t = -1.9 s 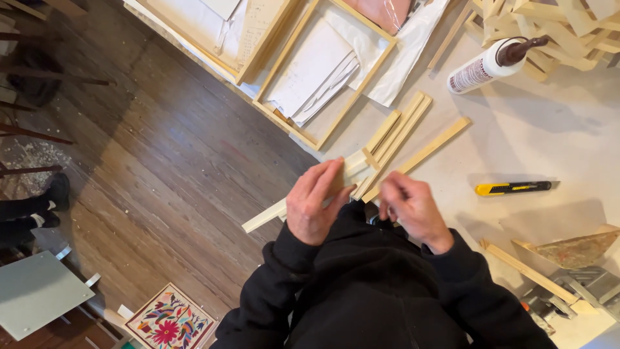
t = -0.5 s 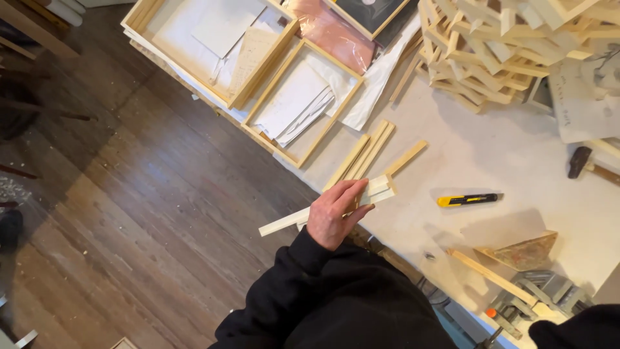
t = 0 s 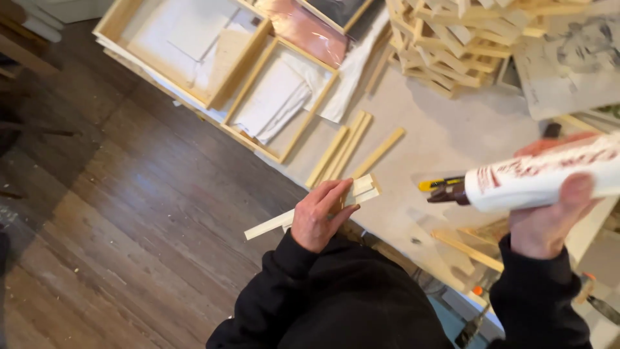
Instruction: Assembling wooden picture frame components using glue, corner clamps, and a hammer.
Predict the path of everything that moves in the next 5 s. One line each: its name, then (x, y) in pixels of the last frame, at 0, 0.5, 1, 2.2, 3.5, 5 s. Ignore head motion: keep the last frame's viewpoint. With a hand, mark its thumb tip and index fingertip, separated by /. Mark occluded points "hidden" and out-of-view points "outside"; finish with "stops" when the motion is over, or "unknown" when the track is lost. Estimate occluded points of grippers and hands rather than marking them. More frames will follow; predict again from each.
white glue bottle: (542, 177) (538, 147) (530, 148) (547, 138) (442, 65) hidden
long wooden frame strip: (308, 210) (331, 204) (329, 203) (329, 200) (307, 186) (410, 270)
short wooden frame strip: (334, 209) (355, 209) (356, 209) (356, 207) (328, 192) (434, 288)
left hand: (356, 208)/(350, 178) (378, 214)/(378, 180) (380, 213)/(381, 179) (378, 212)/(380, 180) (348, 198)/(348, 165) (446, 304)/(466, 268)
right hand: (576, 188)/(571, 148) (588, 162)/(550, 134) (563, 159)/(549, 130) (588, 151)/(596, 117) (413, 149)/(401, 134) (507, 304)/(489, 283)

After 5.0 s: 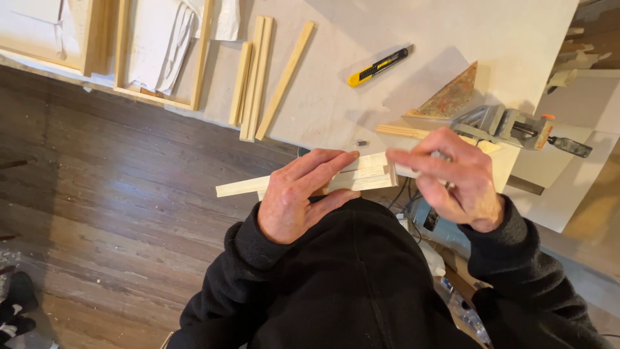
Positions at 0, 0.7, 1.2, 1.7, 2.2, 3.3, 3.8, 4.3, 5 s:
long wooden frame strip: (300, 178) (303, 177) (297, 176) (291, 174) (299, 174) (298, 173) (288, 176) (254, 176) (359, 158)
short wooden frame strip: (331, 186) (335, 185) (330, 183) (324, 179) (330, 180) (330, 178) (318, 179) (286, 178) (393, 191)
left hand: (352, 196)/(353, 151) (354, 194)/(356, 149) (350, 186)/(350, 144) (348, 183)/(345, 141) (351, 188)/(351, 143) (343, 185)/(343, 144) (332, 187)/(332, 151) (293, 185)/(296, 152) (403, 214)/(419, 206)
right hand: (420, 169)/(396, 155) (435, 186)/(409, 161) (422, 194)/(401, 158) (420, 223)/(389, 179) (432, 199)/(403, 152) (455, 224)/(408, 188) (414, 208)/(382, 198) (320, 205)/(318, 182) (458, 200)/(458, 172)

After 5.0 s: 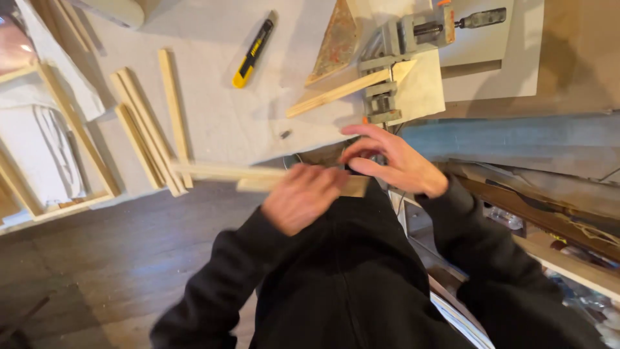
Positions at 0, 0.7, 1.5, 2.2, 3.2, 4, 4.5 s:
long wooden frame strip: (257, 174) (401, 38) (381, 25) (366, 30) stops
short wooden frame strip: (302, 185) (352, 132) (334, 112) (338, 107) (332, 105) stops
left hand: (326, 197)/(335, 181) (384, 119)/(383, 102) (359, 110)/(355, 94) (363, 99)/(357, 95) (351, 111)/(386, 74) (218, 218)/(249, 109) (185, 229)/(222, 127)
right hand: (359, 158)/(347, 130) (411, 36)/outside outside outside (453, 148)/(408, 160) (341, 254)/(314, 196) (302, 257)/(277, 191)

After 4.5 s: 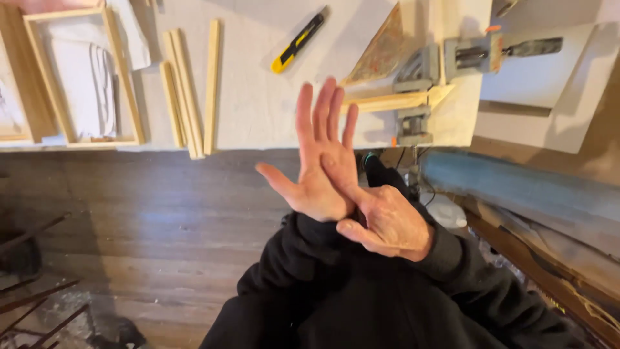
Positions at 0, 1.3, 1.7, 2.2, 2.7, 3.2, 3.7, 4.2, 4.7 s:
long wooden frame strip: (438, 37) (464, 32) (467, 24) (468, 22) (491, 18) stops
short wooden frame strip: (386, 98) (386, 98) (386, 98) (386, 98) (386, 98) (398, 102) (398, 100) (397, 102) (404, 97)
paint-stained triangular block: (382, 52) (401, 55) (452, 54) (451, 61) (457, 54) (438, 65) stops
left hand: (257, 168)/(307, 91) (383, 64)/(392, 39) (430, 68)/(439, 37) (432, 70)/(440, 41) (427, 81)/(425, 46) (373, 115)/(390, 90) (374, 112)/(390, 89) (373, 112)/(391, 89) (382, 111)/(391, 99)
right hand: (339, 226)/(332, 163) (464, 26)/(474, 12) (461, 28)/(471, 6) (461, 24)/outside (472, 25)/(474, 4) (455, 80)/(426, 47) (456, 76)/(428, 53) (452, 70)/(422, 61) (446, 75)/(437, 50)

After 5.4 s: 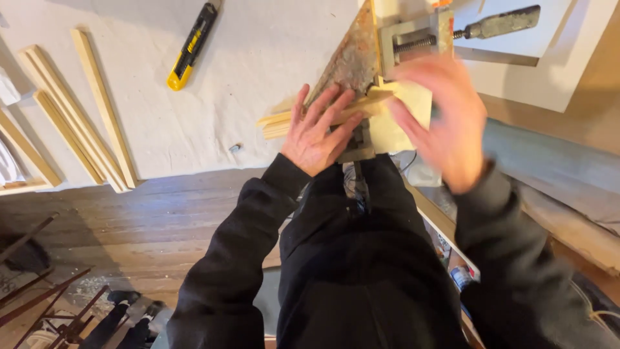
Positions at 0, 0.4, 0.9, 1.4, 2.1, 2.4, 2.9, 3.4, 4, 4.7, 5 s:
long wooden frame strip: (377, 37) (377, 37) (377, 37) (377, 37) (377, 37) (377, 37) (377, 37) (377, 31) (376, 30) (365, 27) (365, 27)
dark clamp screw handle: (504, 22) (504, 22) (504, 22) (504, 22) (504, 22) (504, 22) (504, 22) hidden hidden (493, 42) (490, 47)
left hand: (346, 133)/(359, 112) (343, 132)/(356, 114) (345, 129)/(355, 115) (350, 129)/(357, 115) (350, 131)/(357, 117) (350, 131)/(357, 118) (357, 136)/(367, 106) (369, 138)/(379, 100) (374, 138)/(383, 100) (369, 134)/(376, 103) (370, 134)/(377, 103)
right hand: (392, 96)/(400, 73) (358, 200)/(366, 188) (360, 205)/(362, 194) (368, 198)/(347, 198) (366, 196)/(347, 203) (363, 184)/(347, 197) (418, 149)/(409, 147) outside outside (449, 49)/(466, 12) (482, 61)/(477, 40)

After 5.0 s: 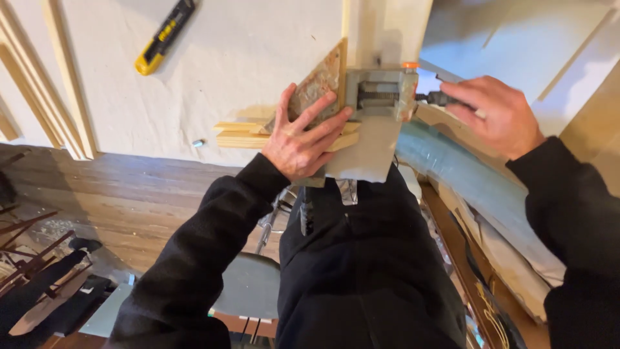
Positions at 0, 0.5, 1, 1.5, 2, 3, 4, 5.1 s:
short wooden frame strip: (279, 127) (277, 127) (276, 127) (278, 128) (277, 129) (333, 125) (322, 124) (267, 120)
paint-stained triangular block: (320, 85) (319, 87) (317, 88) (318, 88) (315, 89) (322, 60) (316, 60) (302, 84)
left hand: (332, 156)/(342, 128) (327, 159)/(339, 129) (325, 157)/(336, 127) (325, 156)/(336, 128) (327, 156)/(338, 127) (325, 146)/(335, 113) (311, 134)/(328, 113) (234, 114)/(248, 106)
right hand: (449, 108)/(447, 87) (456, 114)/(460, 94) (456, 95)/(448, 90) (452, 119)/(445, 90) (433, 97)/(449, 99) (323, 202)/(301, 205) (306, 155)/(326, 137) (306, 149)/(312, 133)

